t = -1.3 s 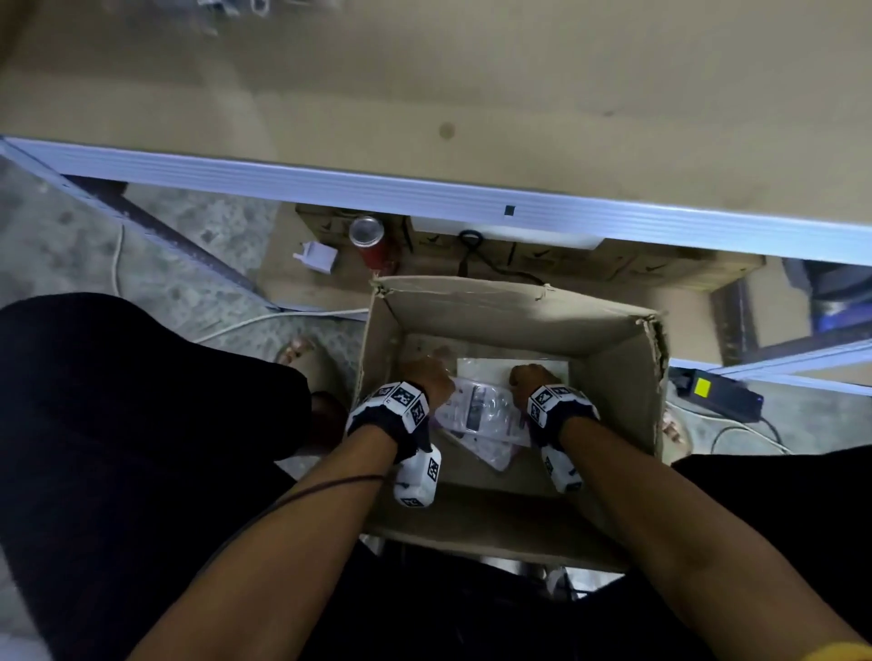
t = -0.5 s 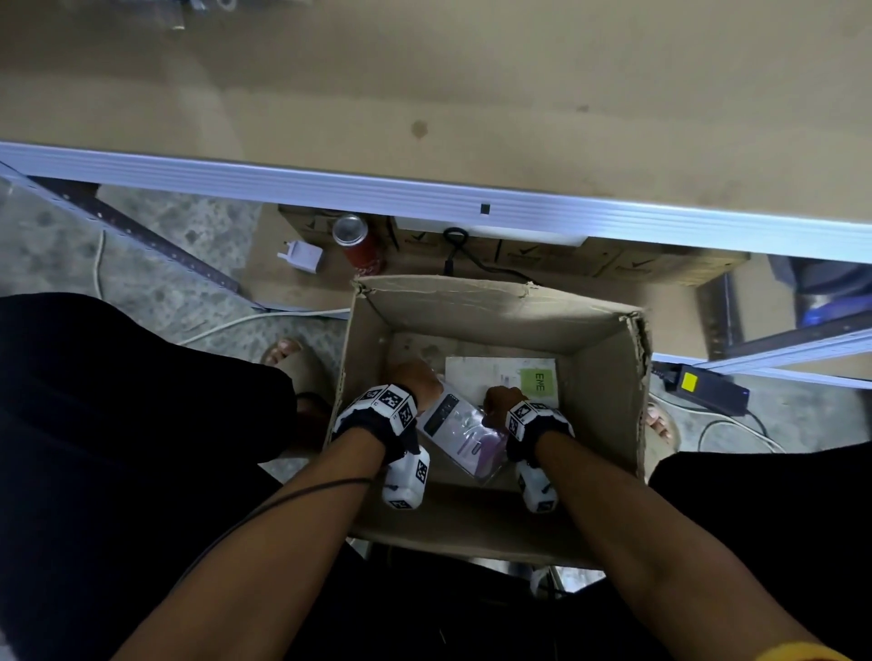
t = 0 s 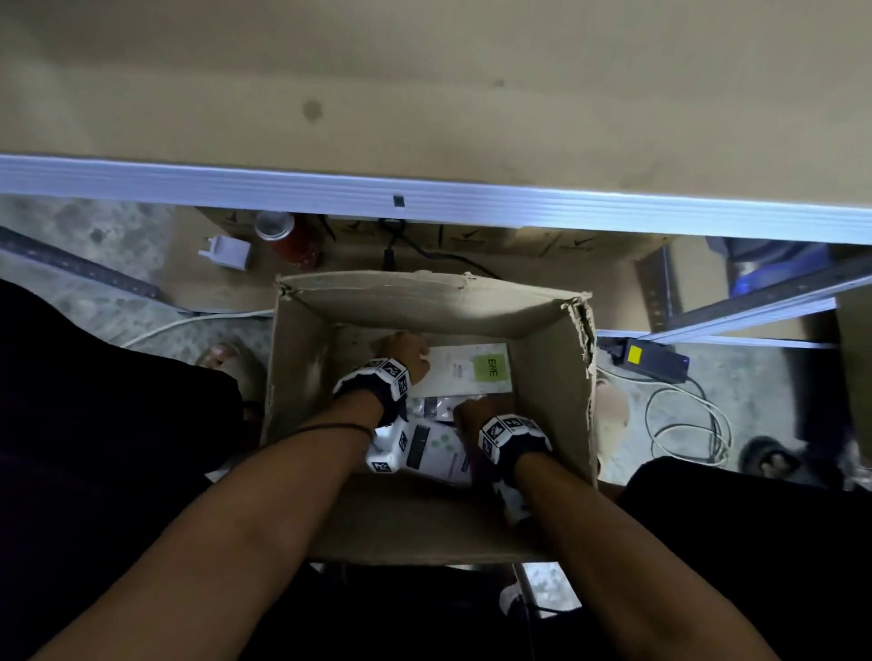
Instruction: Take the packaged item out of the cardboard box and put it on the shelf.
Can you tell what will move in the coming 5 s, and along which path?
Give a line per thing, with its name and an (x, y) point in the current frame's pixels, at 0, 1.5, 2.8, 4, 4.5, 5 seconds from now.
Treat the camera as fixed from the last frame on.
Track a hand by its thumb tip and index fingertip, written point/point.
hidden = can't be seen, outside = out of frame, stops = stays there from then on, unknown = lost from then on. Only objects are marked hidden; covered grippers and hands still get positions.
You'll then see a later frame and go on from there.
bunch of packets with green-labelled white pack on top: (459, 369) (438, 402) (395, 388) outside outside outside
purple-labelled stocking packet: (433, 451) (423, 456) (421, 444) outside outside outside
left hand: (424, 361)/(421, 351) (408, 368)/(411, 376) (366, 348)/(363, 361) outside outside outside
right hand: (467, 412)/(464, 409) (457, 435)/(459, 425) (469, 404)/(470, 387) (725, 117)/(720, 102) outside outside

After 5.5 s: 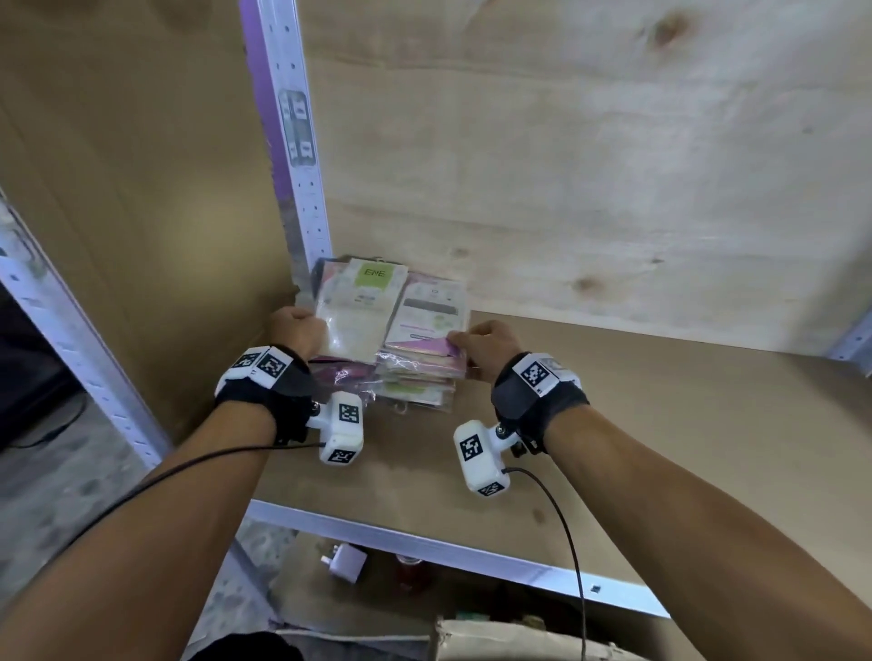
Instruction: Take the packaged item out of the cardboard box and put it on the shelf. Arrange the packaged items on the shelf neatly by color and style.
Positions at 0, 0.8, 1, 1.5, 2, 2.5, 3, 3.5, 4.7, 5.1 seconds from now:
purple-labelled stocking packet: (426, 318) (438, 322) (450, 329) (534, 378) (650, 350) (634, 398) (654, 408) (677, 449) (679, 435) (732, 425)
pink-labelled beige stocking packet: (420, 364) (439, 342) stops
left hand: (319, 330)/(320, 317) (339, 320)/(319, 300) (344, 315)/(322, 284) (484, 405)/(494, 329) (628, 397)/(617, 380) (635, 411)/(629, 408) (652, 405)/(640, 406) (616, 347)/(605, 365) (679, 429)/(652, 425) (755, 428)/(746, 420)
right hand: (445, 336)/(461, 340) (433, 342)/(474, 345) (451, 356)/(481, 355) (591, 397)/(596, 373) (871, 316)/(762, 353) (682, 442)/(686, 426) (708, 434)/(704, 416) (777, 473)/(757, 446) (741, 459)/(743, 457) (795, 447)/(799, 426)

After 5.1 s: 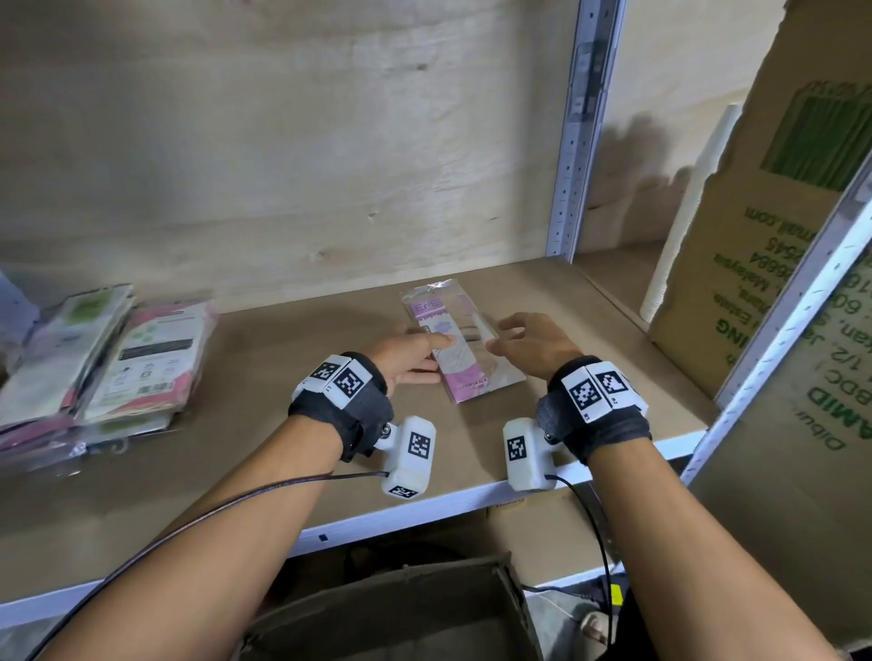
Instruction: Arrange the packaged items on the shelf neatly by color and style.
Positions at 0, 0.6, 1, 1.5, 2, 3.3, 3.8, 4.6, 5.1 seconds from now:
purple-labelled stocking packet: (461, 341) (518, 318) (534, 315) stops
pink-labelled beige stocking packet: (150, 360) (150, 360) (150, 360) (150, 360) (150, 360) (316, 352) (364, 372) (352, 374) (356, 345)
left hand: (454, 339)/(447, 335) (518, 313)/(512, 312) (532, 304)/(521, 306) (331, 307)/(332, 317) (98, 339)/(109, 350) (297, 328)/(303, 334) (304, 341)/(301, 337) (224, 337)/(258, 363) (213, 329)/(253, 350)
right hand: (487, 343)/(498, 324) (540, 322)/(550, 308) (557, 320)/(563, 305) (474, 335)/(468, 332) (198, 350)/(214, 350) (349, 392)/(355, 357) (410, 376)/(410, 360) (419, 352)/(422, 334) (432, 334)/(434, 325)

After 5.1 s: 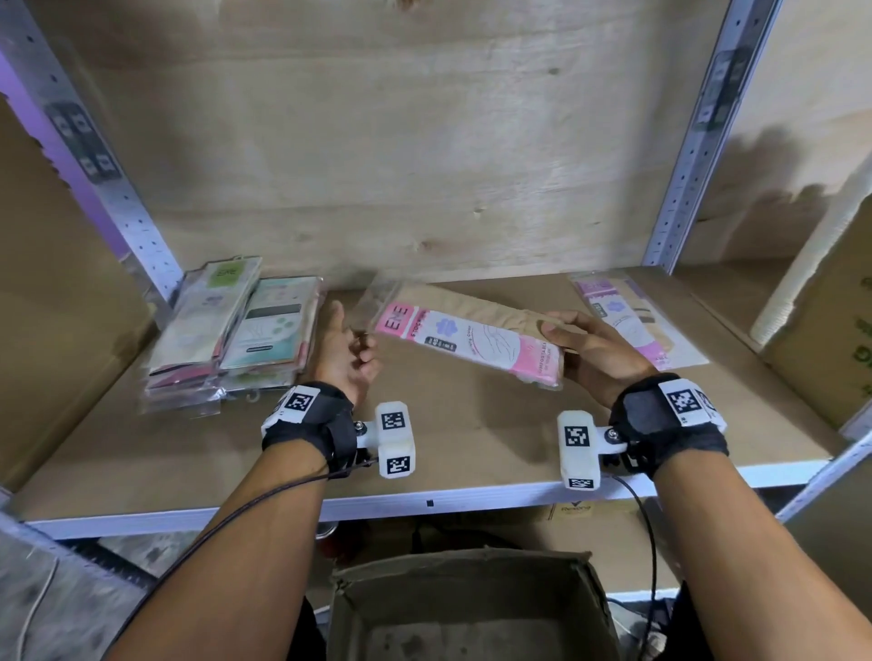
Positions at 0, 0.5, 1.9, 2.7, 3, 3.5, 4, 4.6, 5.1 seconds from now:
pink-labelled beige stocking packet: (466, 331) (487, 308) (554, 323) (525, 326) stops
blue-labelled fishnet stocking packet: (272, 323) (272, 323) (272, 323) (272, 323) (272, 323) (267, 325) (372, 346) (489, 291) (488, 343)
left hand: (340, 302)/(372, 326) (489, 336)/(487, 335) (539, 373)/(527, 355) (383, 323)/(380, 322) (271, 317)/(268, 314) (215, 328)/(214, 326) (318, 351)/(333, 312) (462, 298)/(461, 305) (441, 302)/(443, 311)
right hand: (542, 329)/(543, 321) (537, 331)/(560, 327) (597, 353)/(601, 361) (484, 341)/(478, 341) (350, 331)/(356, 338) (276, 360)/(295, 364) (399, 344)/(406, 331) (565, 270)/(532, 296) (520, 349)/(515, 351)

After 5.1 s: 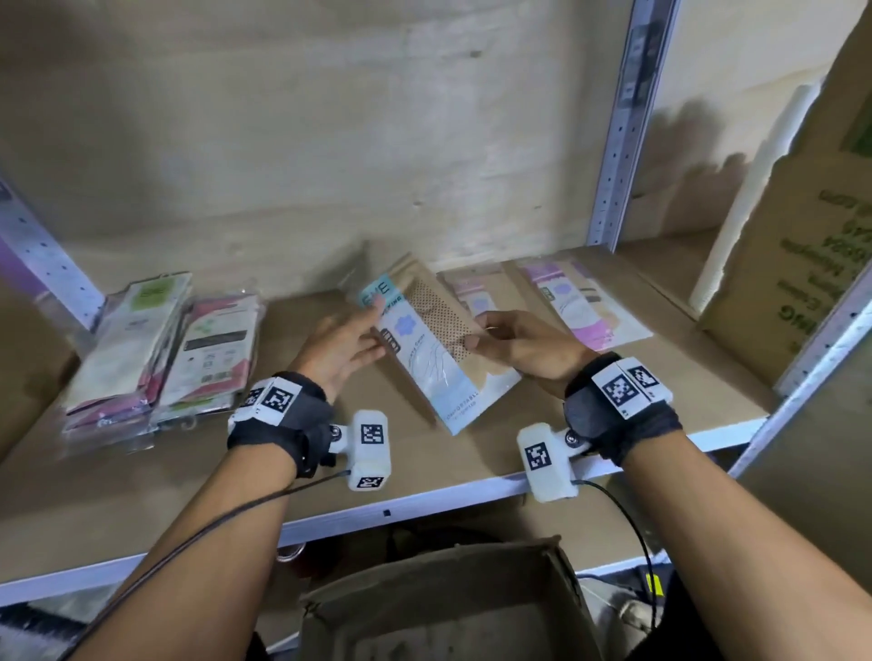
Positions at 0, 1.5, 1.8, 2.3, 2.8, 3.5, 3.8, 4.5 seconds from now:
blue-labelled fishnet stocking packet: (435, 339) (537, 293) (566, 276) (583, 296) stops
left hand: (382, 303)/(387, 311) (420, 263)/(458, 292) (572, 305)/(566, 301) (590, 320)/(571, 308) (589, 321)/(572, 313) (584, 321)/(572, 315) (531, 303)/(523, 297) (164, 312)/(171, 326)
right hand: (466, 343)/(462, 345) (594, 298)/(596, 293) (615, 284)/(610, 278) (632, 310)/(635, 304) (632, 315)/(635, 311) (629, 316)/(629, 313) (618, 300)/(620, 289) (318, 348)/(313, 349)

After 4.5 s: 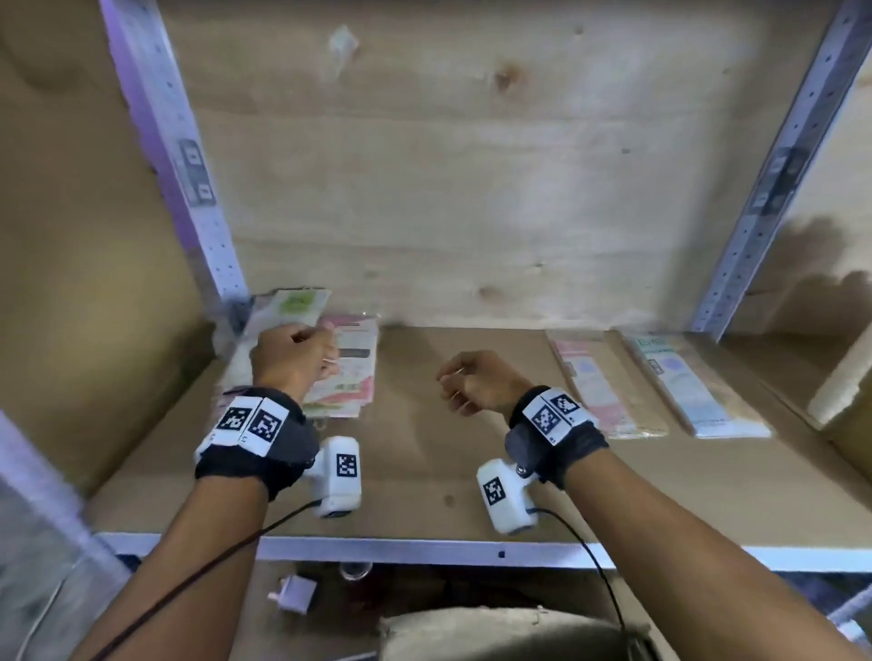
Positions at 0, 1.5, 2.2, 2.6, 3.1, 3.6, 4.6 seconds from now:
pink-labelled beige stocking packet: (347, 363) (486, 377) (544, 413) (545, 415) (545, 411) (562, 392) (608, 383)
left hand: (328, 323)/(329, 336) (451, 348)/(452, 344) (460, 347)/(467, 362) (457, 339)/(468, 367) (458, 335)/(464, 364) (436, 330)/(471, 353) (608, 419)/(587, 406)
right hand: (445, 380)/(441, 381) (550, 379)/(551, 360) (615, 417)/(596, 403) (623, 417)/(600, 400) (621, 413)/(600, 396) (637, 403)/(619, 390) (643, 410)/(655, 394)

